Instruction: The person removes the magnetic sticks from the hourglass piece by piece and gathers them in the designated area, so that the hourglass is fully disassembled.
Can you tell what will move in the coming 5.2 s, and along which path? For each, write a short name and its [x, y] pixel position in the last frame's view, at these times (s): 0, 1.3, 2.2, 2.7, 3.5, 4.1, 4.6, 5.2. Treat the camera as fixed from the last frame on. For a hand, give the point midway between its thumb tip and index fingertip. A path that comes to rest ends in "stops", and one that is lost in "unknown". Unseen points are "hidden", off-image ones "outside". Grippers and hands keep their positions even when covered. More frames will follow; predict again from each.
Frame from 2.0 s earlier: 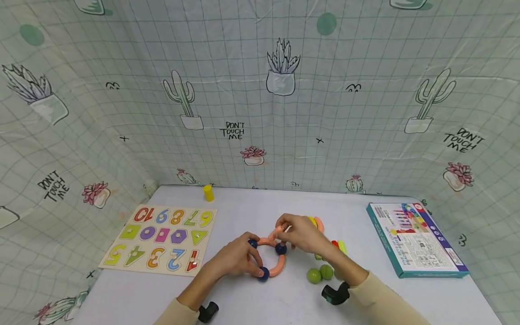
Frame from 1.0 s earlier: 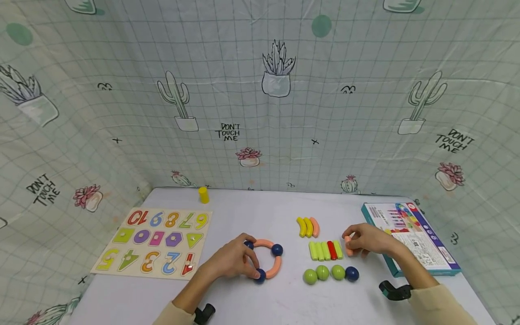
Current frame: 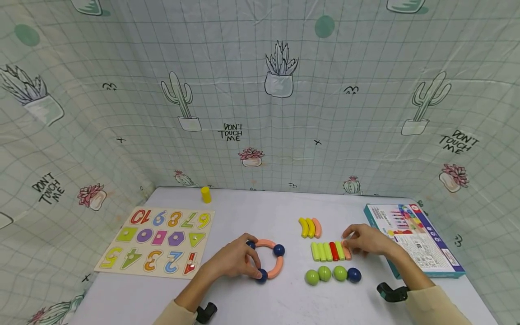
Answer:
dark blue magnetic ball: [262, 276] [265, 269] [268, 269] [292, 275] [297, 277] stops
dark blue magnetic ball: [279, 250] [279, 239] [277, 240] [275, 239] [275, 239] [275, 239] [274, 239] [268, 237]
curved pink magnetic stick: [265, 243] [266, 236] [263, 236] [261, 235] [261, 235] [261, 235] [262, 236] [256, 237]
curved pink magnetic stick: [277, 268] [280, 259] [279, 258] [278, 257] [278, 257] [278, 257] [277, 258] [278, 253]
left hand: [262, 270] [267, 264] [260, 264] [258, 263] [257, 264] [261, 255] [259, 241] [255, 242]
right hand: [343, 240] [278, 264] [269, 271] [291, 276] [297, 276] [286, 255] [280, 247] [275, 240]

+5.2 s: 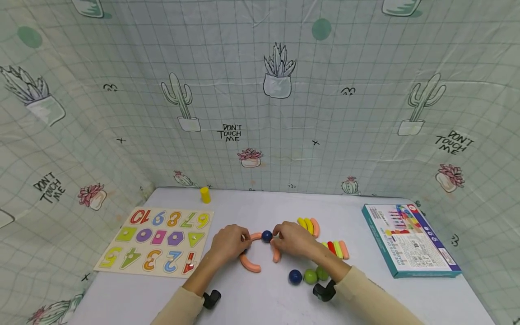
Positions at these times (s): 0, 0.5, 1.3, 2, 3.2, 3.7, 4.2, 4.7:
dark blue magnetic ball: hidden [247, 252] [248, 250] [247, 250] [248, 251] [247, 251] [249, 254] [258, 256]
curved pink magnetic stick: [249, 265] [254, 262] [268, 258] [319, 222] [323, 227] stops
curved pink magnetic stick: [276, 253] [274, 236] [279, 240] [279, 240] [279, 240] [279, 240] [279, 240] [278, 232]
left hand: [253, 242] [253, 251] stops
right hand: [273, 240] [260, 265] [272, 260] [317, 218] [323, 223] [320, 222] [313, 219] [268, 256]

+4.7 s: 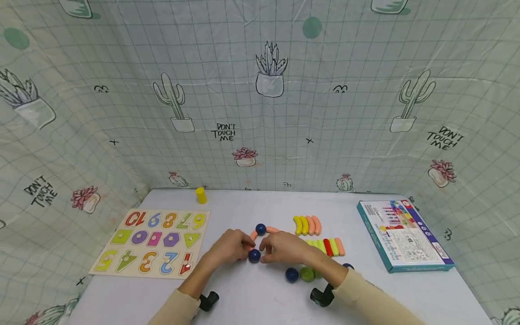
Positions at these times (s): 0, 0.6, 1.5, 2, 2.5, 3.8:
dark blue magnetic ball: [254, 255] [264, 259] [277, 271] stops
dark blue magnetic ball: [261, 229] [244, 227] [245, 229] [246, 233] [254, 242] [253, 243]
curved pink magnetic stick: [253, 237] [248, 247] [249, 248] [249, 249] [262, 249] [329, 223]
curved pink magnetic stick: [273, 230] [258, 221] [258, 223] [259, 224] [256, 227] [254, 226]
left hand: [253, 250] [255, 247] [256, 247] [252, 232] [260, 241] [258, 241]
right hand: [264, 254] [266, 259] [277, 271] [267, 251] [265, 251] [327, 215]

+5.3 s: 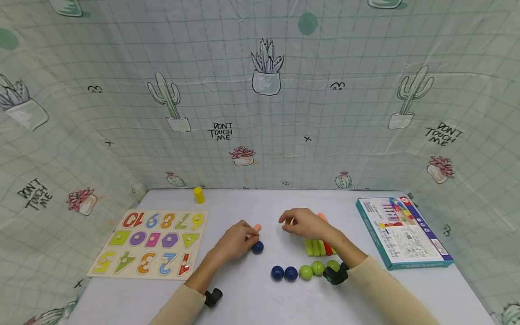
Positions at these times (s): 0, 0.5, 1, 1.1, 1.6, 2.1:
dark blue magnetic ball: [258, 247] [258, 252] [257, 265] [257, 266] [262, 271] [263, 271]
curved pink magnetic stick: [257, 229] [267, 244] [278, 233] [285, 224] [332, 216] [331, 220]
left hand: [261, 237] [265, 252] [264, 263] [264, 266] [269, 270] [270, 270]
right hand: [283, 224] [265, 245] [276, 232] [283, 226] [329, 211] [330, 216]

